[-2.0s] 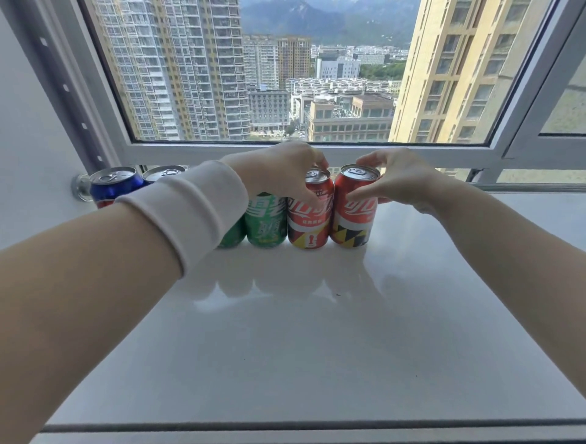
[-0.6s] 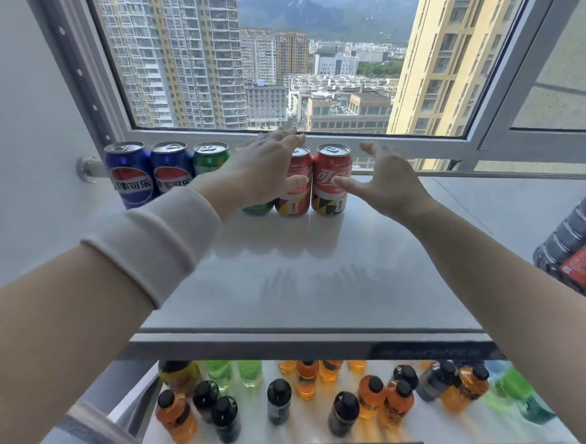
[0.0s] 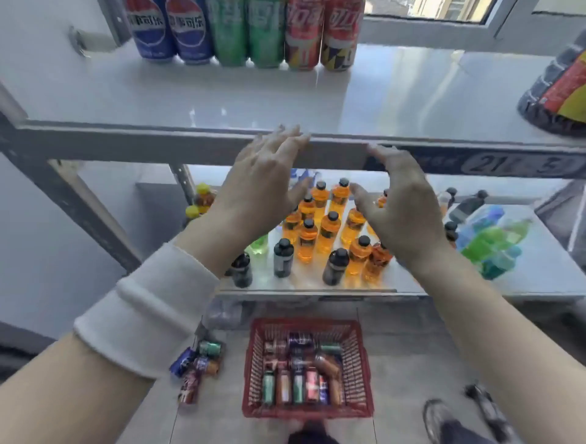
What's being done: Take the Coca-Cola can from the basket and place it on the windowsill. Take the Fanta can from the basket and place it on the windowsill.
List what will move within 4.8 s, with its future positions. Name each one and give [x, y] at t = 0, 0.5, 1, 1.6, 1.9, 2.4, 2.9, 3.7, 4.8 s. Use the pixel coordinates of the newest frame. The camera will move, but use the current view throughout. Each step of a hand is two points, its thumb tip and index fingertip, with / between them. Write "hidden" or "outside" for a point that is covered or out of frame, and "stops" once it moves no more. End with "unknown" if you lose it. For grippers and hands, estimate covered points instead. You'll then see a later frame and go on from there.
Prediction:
blue Pepsi can: [300, 340] [300, 340] [300, 340] [300, 340] [300, 340] [299, 343] [304, 351] [311, 368] [291, 361]
left hand: [310, 175]/[306, 128] [301, 347]/[297, 309] [309, 404]/[301, 379] [294, 398]/[289, 391] [287, 382]/[284, 373] [292, 345]/[288, 337] [292, 352]/[291, 349] [315, 385]/[310, 378] [297, 374]/[286, 363]
right hand: [353, 183]/[369, 149] [337, 378]/[345, 342] [353, 409]/[357, 383] [325, 398]/[332, 387] [316, 376]/[325, 361] [302, 344]/[310, 337] [308, 353]/[318, 345] [325, 370]/[331, 365] [327, 366]/[339, 341]

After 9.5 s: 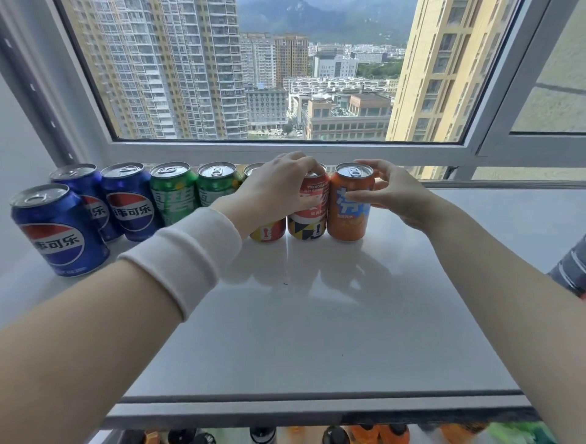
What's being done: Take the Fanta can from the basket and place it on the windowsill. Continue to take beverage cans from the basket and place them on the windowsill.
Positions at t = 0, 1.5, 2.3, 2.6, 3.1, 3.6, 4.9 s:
left hand: [320, 194]/[323, 166] outside outside outside outside outside outside
right hand: [345, 198]/[352, 166] outside outside outside outside outside unknown

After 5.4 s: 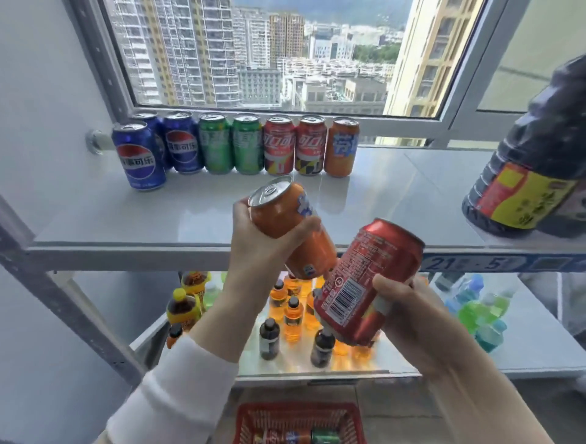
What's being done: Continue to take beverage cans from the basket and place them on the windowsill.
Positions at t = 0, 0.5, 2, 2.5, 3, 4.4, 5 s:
orange Fanta can: [293, 228] [380, 140] hidden hidden [373, 145] stops
red Coca-Cola can: [368, 281] [440, 192] [432, 168] [422, 171] [355, 166] [275, 152] [273, 154]
left hand: [324, 226]/[276, 195] [410, 133]/[388, 90] unknown
right hand: [376, 292]/[347, 268] [428, 198]/[419, 186] [412, 178]/[418, 158] [403, 185]/[410, 164] [338, 177]/[354, 153] [264, 174]/[292, 153] [270, 173]/[309, 150]

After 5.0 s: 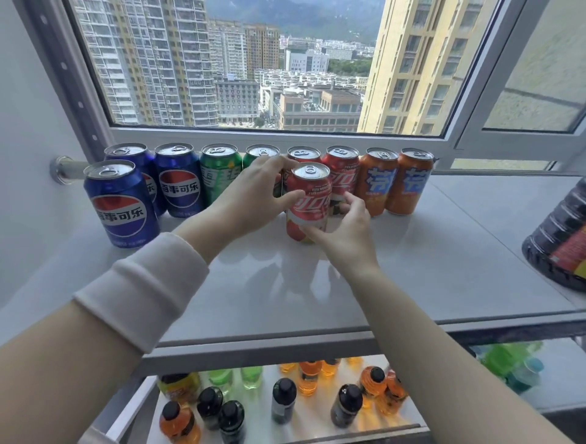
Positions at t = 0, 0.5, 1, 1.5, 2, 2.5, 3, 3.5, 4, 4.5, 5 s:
left hand: [303, 194]/[298, 163] [341, 313]/[326, 269] outside outside outside outside outside outside outside outside outside
right hand: [299, 223]/[344, 191] [385, 344]/[419, 282] outside outside outside outside outside outside outside outside outside

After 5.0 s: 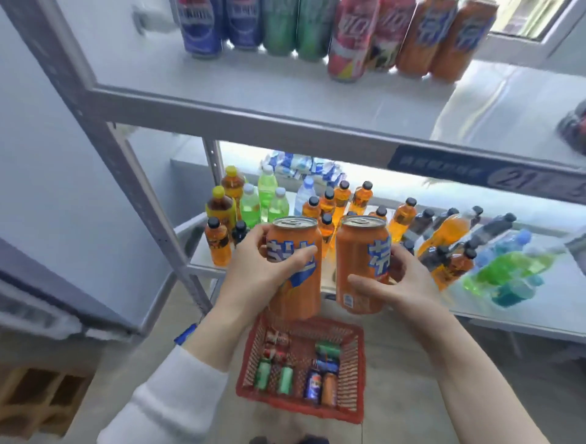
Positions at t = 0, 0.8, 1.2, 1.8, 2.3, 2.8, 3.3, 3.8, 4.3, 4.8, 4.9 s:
orange Fanta can: [294, 267] [363, 64] [425, 49] [441, 44] [436, 49] [438, 46] [439, 44] [457, 33] hidden hidden hidden
orange Fanta can: [363, 264] [426, 72] [482, 67] [482, 53] [481, 55] [478, 55] [479, 53] [498, 41] hidden hidden hidden
left hand: [322, 251]/[297, 231] [402, 43]/[363, 32] [452, 44]/[430, 13] [466, 40]/[441, 9] [436, 77]/[417, 37] [438, 74]/[419, 35] [439, 71]/[420, 31] [442, 87]/[421, 51] [304, 282]/[307, 264] [276, 382]/[274, 369] [277, 382]/[273, 371]
right hand: [342, 286]/[359, 249] [404, 89]/[426, 57] [454, 86]/[493, 54] [451, 72]/[493, 41] [456, 86]/[491, 55] [450, 81]/[492, 54] [450, 81]/[491, 55] [464, 111]/[525, 73] [349, 312]/[376, 287] [317, 379]/[330, 356] [310, 378]/[320, 356]

